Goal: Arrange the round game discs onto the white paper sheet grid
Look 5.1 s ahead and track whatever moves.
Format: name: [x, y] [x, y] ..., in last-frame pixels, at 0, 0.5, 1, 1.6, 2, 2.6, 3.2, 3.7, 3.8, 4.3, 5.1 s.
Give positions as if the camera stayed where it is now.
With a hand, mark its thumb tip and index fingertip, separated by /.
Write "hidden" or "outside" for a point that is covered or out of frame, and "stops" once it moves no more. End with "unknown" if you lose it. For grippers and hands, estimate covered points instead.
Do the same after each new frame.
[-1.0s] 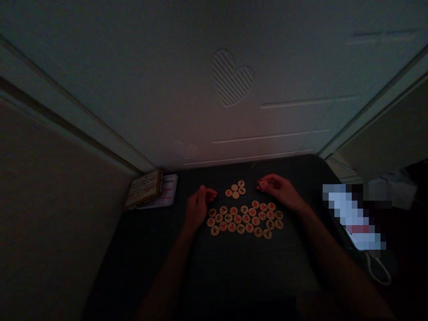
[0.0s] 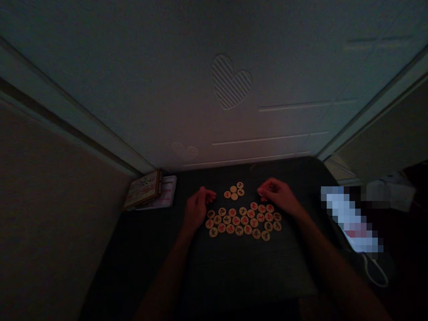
round wooden disc with red character: [260, 192] [260, 191] [259, 189] [260, 190] [257, 196] [257, 199] stops
left hand: [203, 187]/[215, 196] [204, 187]/[215, 196] [204, 187]/[215, 196] [205, 187]/[215, 196] [205, 188]/[215, 196] [206, 187]/[215, 196] [206, 188]/[215, 196] [218, 194]/[220, 196] [218, 194]/[220, 195] [228, 198]/[229, 191] [222, 196]/[225, 190]
right hand: [258, 190]/[262, 191] [258, 192]/[257, 189] [258, 192]/[256, 187] [259, 192]/[258, 189] [257, 196]/[257, 197] [257, 198]/[258, 200] [258, 197]/[259, 199] [266, 193]/[263, 195] [274, 201]/[271, 199] [288, 222]/[284, 219] [286, 224]/[281, 220]

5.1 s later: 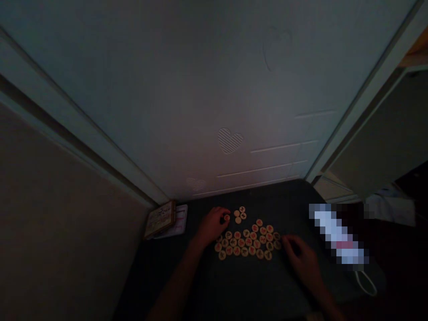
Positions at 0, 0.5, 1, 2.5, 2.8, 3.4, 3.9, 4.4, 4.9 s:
round wooden disc with red character: [227, 218] [239, 206] [248, 208] stops
round wooden disc with dark character: [238, 220] [238, 220] hidden [231, 215] [227, 214] [229, 215] [231, 213] [231, 216] [233, 221]
left hand: [228, 221]/[230, 215] [240, 206]/[242, 203] [250, 212]/[251, 209] [231, 221]/[235, 214] [230, 216]/[230, 214] [230, 212]/[229, 211] [233, 215]/[232, 211] [234, 218]/[231, 214] [236, 222]/[233, 219]

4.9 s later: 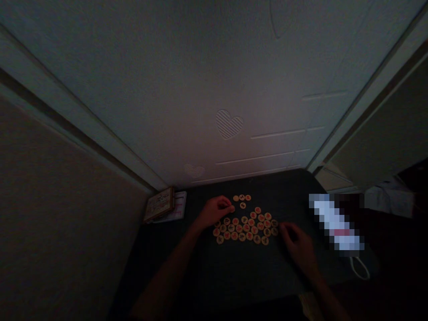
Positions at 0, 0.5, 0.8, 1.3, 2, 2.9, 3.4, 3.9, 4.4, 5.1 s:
round wooden disc with red character: [247, 198] [247, 198] [247, 198] [247, 198] [248, 198] [221, 210] [220, 215] stops
left hand: [234, 209]/[232, 207] [226, 209]/[225, 209] [226, 212]/[225, 212] [228, 212]/[228, 213] [250, 199]/[248, 196] [223, 210]/[222, 210] [221, 217]/[221, 216] [208, 223]/[210, 210] [206, 225]/[213, 211] [219, 233]/[217, 216]
right hand: [282, 228]/[279, 227] [281, 227]/[279, 227] [281, 228]/[279, 227] [281, 228]/[279, 227] [282, 228]/[279, 226] [281, 227]/[279, 227] [282, 228]/[279, 226] [277, 225]/[274, 212] [275, 223]/[269, 211] [270, 233]/[270, 215]

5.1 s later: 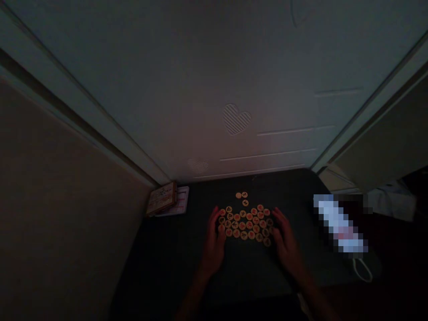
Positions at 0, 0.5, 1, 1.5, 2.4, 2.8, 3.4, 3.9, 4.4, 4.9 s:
left hand: [222, 229]/[220, 212] [243, 250]/[238, 210] [246, 249]/[244, 213] [250, 244]/[247, 214] [250, 244]/[248, 218] [249, 244]/[248, 219] [250, 250]/[247, 219] [242, 252]/[240, 216] [246, 249]/[243, 218] [246, 245]/[244, 220]
right hand: [274, 231]/[273, 213] [263, 252]/[257, 210] [261, 250]/[254, 211] [259, 250]/[250, 214] [258, 248]/[250, 215] [256, 247]/[249, 216] [256, 247]/[250, 218] [254, 255]/[246, 220] [252, 248]/[247, 220] [253, 245]/[248, 221]

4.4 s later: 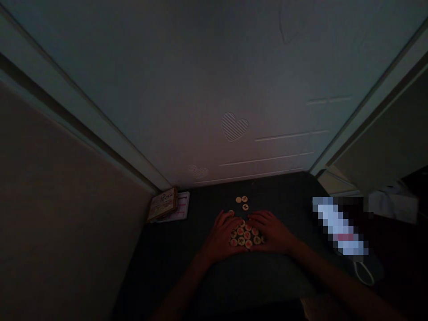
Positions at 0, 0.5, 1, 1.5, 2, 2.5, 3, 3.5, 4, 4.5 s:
left hand: [247, 254]/[244, 223] [247, 250]/[244, 224] [243, 247]/[239, 221] [239, 236]/[239, 214] [241, 248]/[238, 214] [249, 257]/[246, 218] [238, 249]/[233, 215] [230, 252]/[223, 217] [236, 254]/[232, 215] [225, 232]/[223, 215]

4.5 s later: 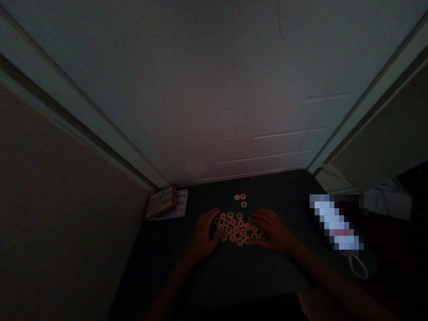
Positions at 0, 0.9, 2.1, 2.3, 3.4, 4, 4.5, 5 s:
left hand: [224, 229]/[221, 212] [221, 242]/[221, 220] [229, 246]/[228, 218] [230, 246]/[229, 219] [233, 247]/[234, 218] [234, 243]/[232, 212] [234, 248]/[232, 216] [230, 238]/[233, 223]
right hand: [253, 246]/[249, 221] [253, 242]/[250, 221] [253, 241]/[250, 221] [254, 241]/[250, 220] [252, 240]/[248, 224] [245, 234]/[237, 227] [241, 239]/[235, 232] [243, 246]/[235, 234]

